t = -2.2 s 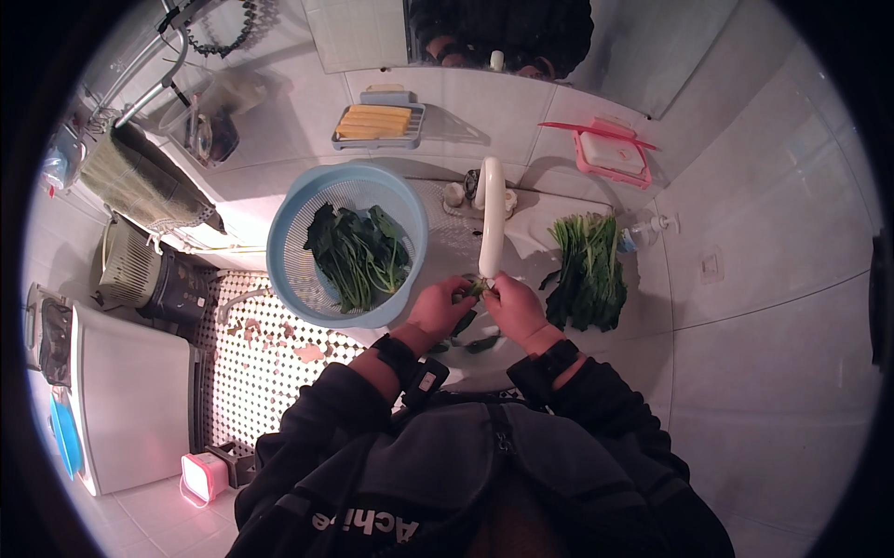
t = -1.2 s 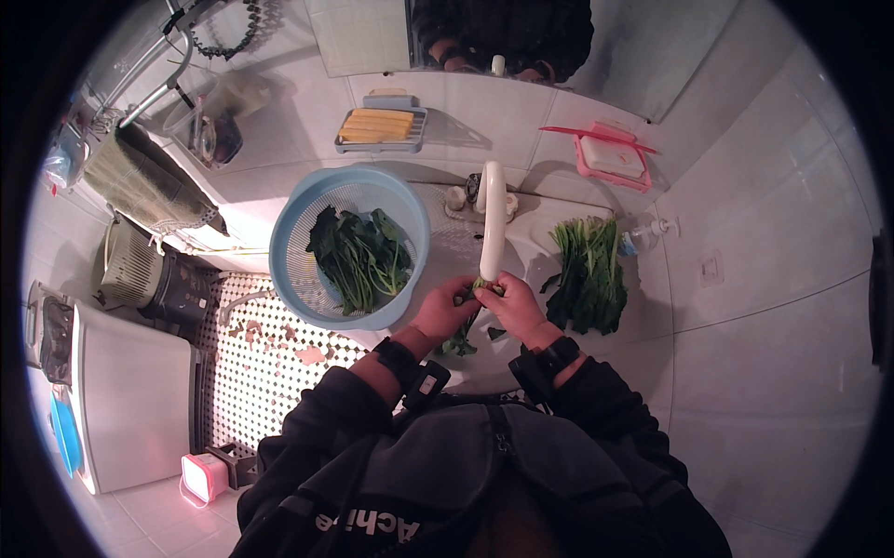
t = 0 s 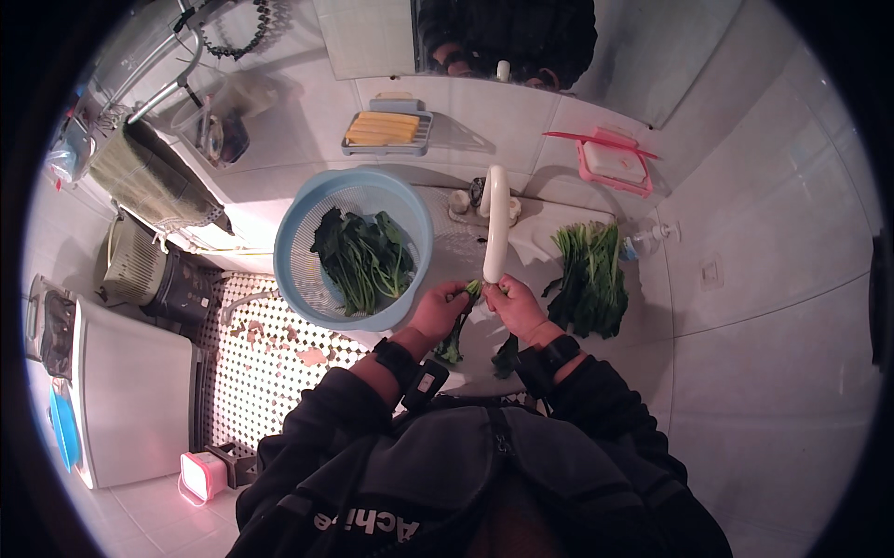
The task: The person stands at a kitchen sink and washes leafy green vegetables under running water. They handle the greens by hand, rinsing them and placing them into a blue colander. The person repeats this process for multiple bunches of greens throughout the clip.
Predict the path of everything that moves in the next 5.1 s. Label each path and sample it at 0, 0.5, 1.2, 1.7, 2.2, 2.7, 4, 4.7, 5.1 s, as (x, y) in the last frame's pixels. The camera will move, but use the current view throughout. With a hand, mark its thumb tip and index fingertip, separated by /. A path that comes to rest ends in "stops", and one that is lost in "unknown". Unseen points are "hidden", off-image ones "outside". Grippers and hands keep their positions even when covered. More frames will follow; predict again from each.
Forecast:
leafy green vegetable bunch: (464, 312) (467, 315) (472, 319) (472, 316) (476, 312) (516, 317) (498, 316) (518, 319) (513, 324)
white curved faucet spout: (499, 219) (499, 219) (499, 219) (499, 219) (499, 219) (519, 218) stops
left hand: (467, 294)/(472, 289) (473, 296)/(475, 287) (476, 294)/(478, 292) (475, 289)/(477, 287) (472, 273)/(474, 271) (521, 275)/(518, 259) (494, 286)/(498, 283) (493, 295)/(494, 293) (492, 294)/(495, 294)
right hand: (487, 286)/(485, 292) (485, 286)/(483, 293) (482, 289)/(477, 287) (483, 281)/(480, 278) (489, 279)/(488, 273) (533, 266)/(527, 267) (518, 278)/(517, 281) (513, 288)/(514, 293) (513, 279)/(513, 281)

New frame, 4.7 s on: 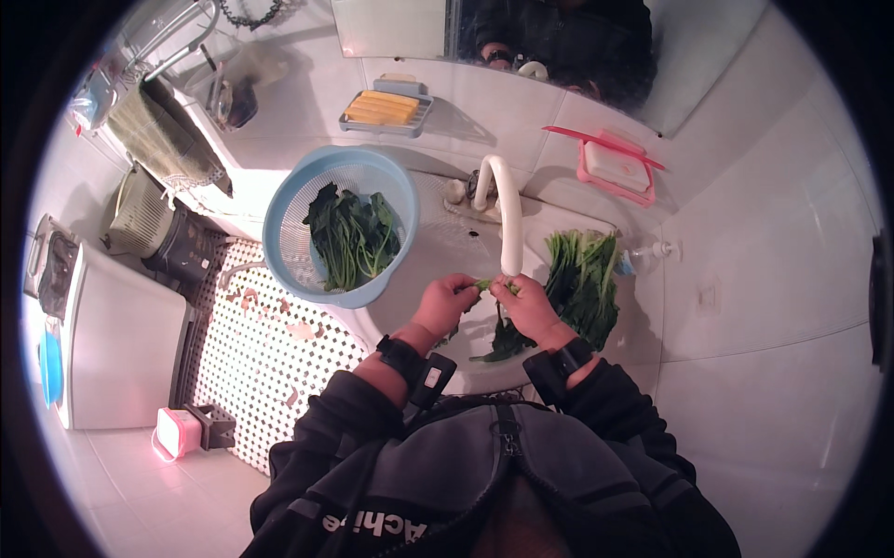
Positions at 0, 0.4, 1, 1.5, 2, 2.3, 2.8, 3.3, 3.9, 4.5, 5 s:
left hand: (475, 289)/(476, 287) (474, 288)/(478, 289) (470, 282)/(466, 277) (484, 292)/(481, 289) (484, 288)/(486, 293) (453, 249)/(476, 254) (489, 291)/(491, 284) (488, 280)/(491, 293) (494, 292)/(492, 281) (484, 290)/(483, 286) (486, 297)/(484, 285)
right hand: (495, 285)/(497, 290) (497, 275)/(497, 278) (490, 284)/(492, 285) (496, 281)/(500, 281) (507, 272)/(499, 275) (504, 269)/(498, 270) (508, 269)/(509, 273) (508, 275)/(509, 282) (499, 288)/(505, 287) stops

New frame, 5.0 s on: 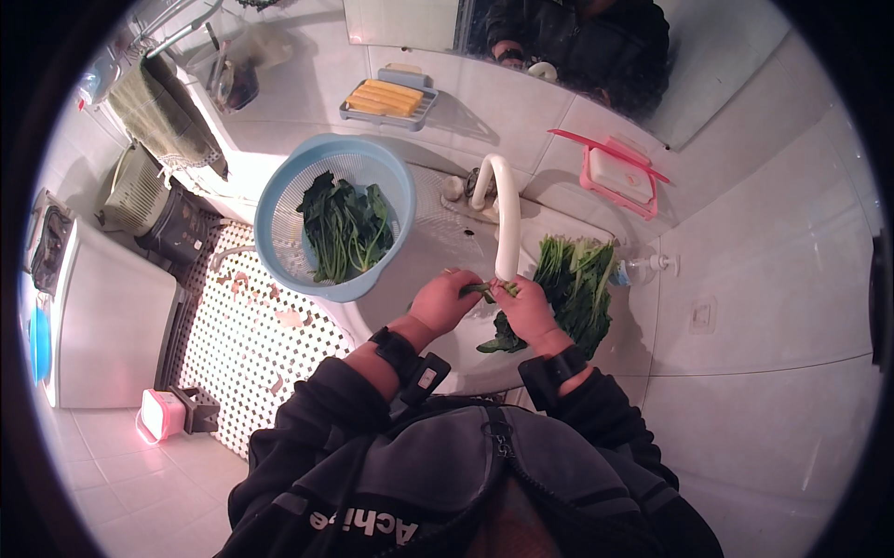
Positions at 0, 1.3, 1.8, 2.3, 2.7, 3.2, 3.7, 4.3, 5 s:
leafy green vegetable bunch: (500, 318) (490, 316) (490, 315) (490, 317) (489, 321) (492, 320) (493, 319) (493, 292) (497, 298)
left hand: (477, 298)/(476, 286) (473, 287)/(479, 285) (475, 281)/(477, 284) (466, 272)/(471, 277) (481, 283)/(483, 284) (467, 275)/(468, 281) (482, 287)/(482, 292) (488, 309)/(485, 293) (469, 301)/(469, 265)
right hand: (493, 288)/(495, 290) (495, 284)/(489, 282) (488, 285)/(486, 286) (498, 282)/(494, 285) (490, 280)/(491, 282) (490, 290)/(490, 289) (498, 276)/(494, 276) (511, 246)/(500, 252) (525, 244)/(516, 245)

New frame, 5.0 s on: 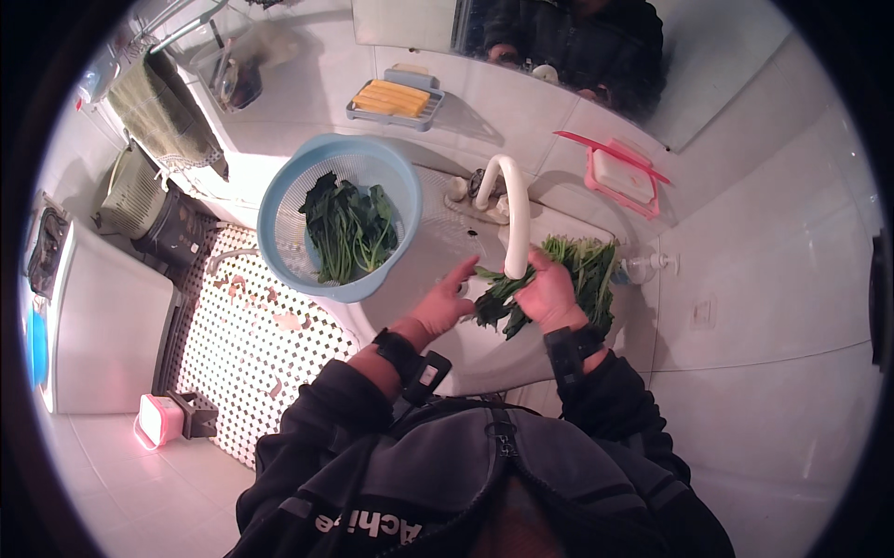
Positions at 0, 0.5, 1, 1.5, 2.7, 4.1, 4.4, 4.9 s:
leafy green vegetable bunch: (503, 297) (544, 291) (563, 285) (551, 288) hidden hidden hidden hidden
leafy green vegetable bunch: hidden hidden hidden hidden hidden (367, 223) (368, 223) (398, 231)
left hand: (474, 300)/(474, 265) (515, 323)/(519, 298) (556, 332)/(551, 306) (521, 328)/(519, 313) (545, 277)/(541, 276) (425, 276)/(431, 265) (388, 261)/(384, 262) (424, 275)/(427, 246)
right hand: (529, 244)/(521, 245) (585, 242)/(579, 251) (596, 245)/(592, 237) (577, 251)/(569, 247) (571, 267)/(565, 263) (526, 244)/(507, 250) (511, 259)/(495, 262) (435, 261)/(441, 241)

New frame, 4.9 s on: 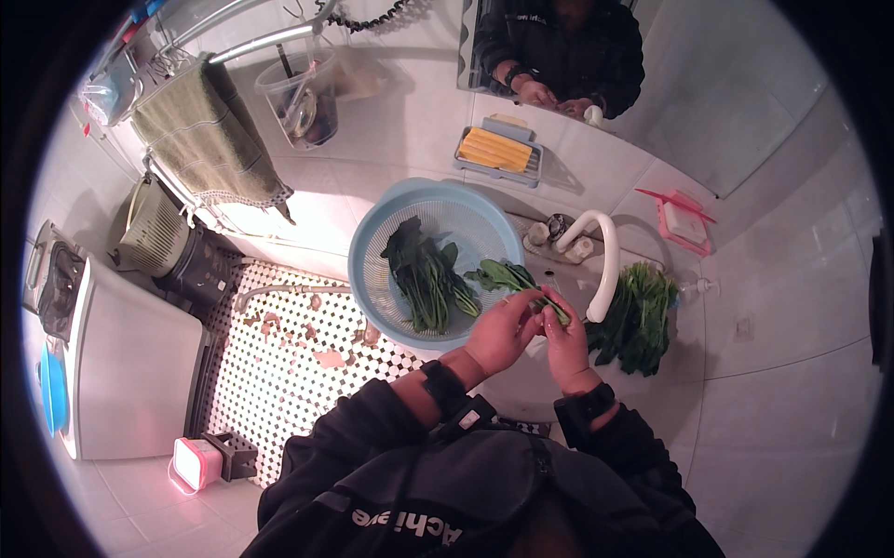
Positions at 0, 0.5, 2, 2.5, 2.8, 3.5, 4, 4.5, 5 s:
leafy green vegetable bunch: (520, 285) (532, 275) (555, 331) (566, 334) (553, 330) (542, 344) stops
left hand: (541, 323)/(539, 296) (533, 293)/(525, 276) (554, 339)/(548, 330) (563, 342)/(561, 327) (552, 331)/(550, 324) (542, 330)/(539, 325) (547, 331)/(545, 321) (541, 321)/(540, 323) (541, 322)/(539, 320)
right hand: (546, 309)/(544, 288) (535, 283)/(537, 264) (570, 317)/(562, 325) (575, 317)/(567, 324) (561, 329)/(562, 324) (563, 318)/(563, 323) (555, 325)/(556, 327) (558, 320)/(556, 321) (552, 321)/(551, 316)

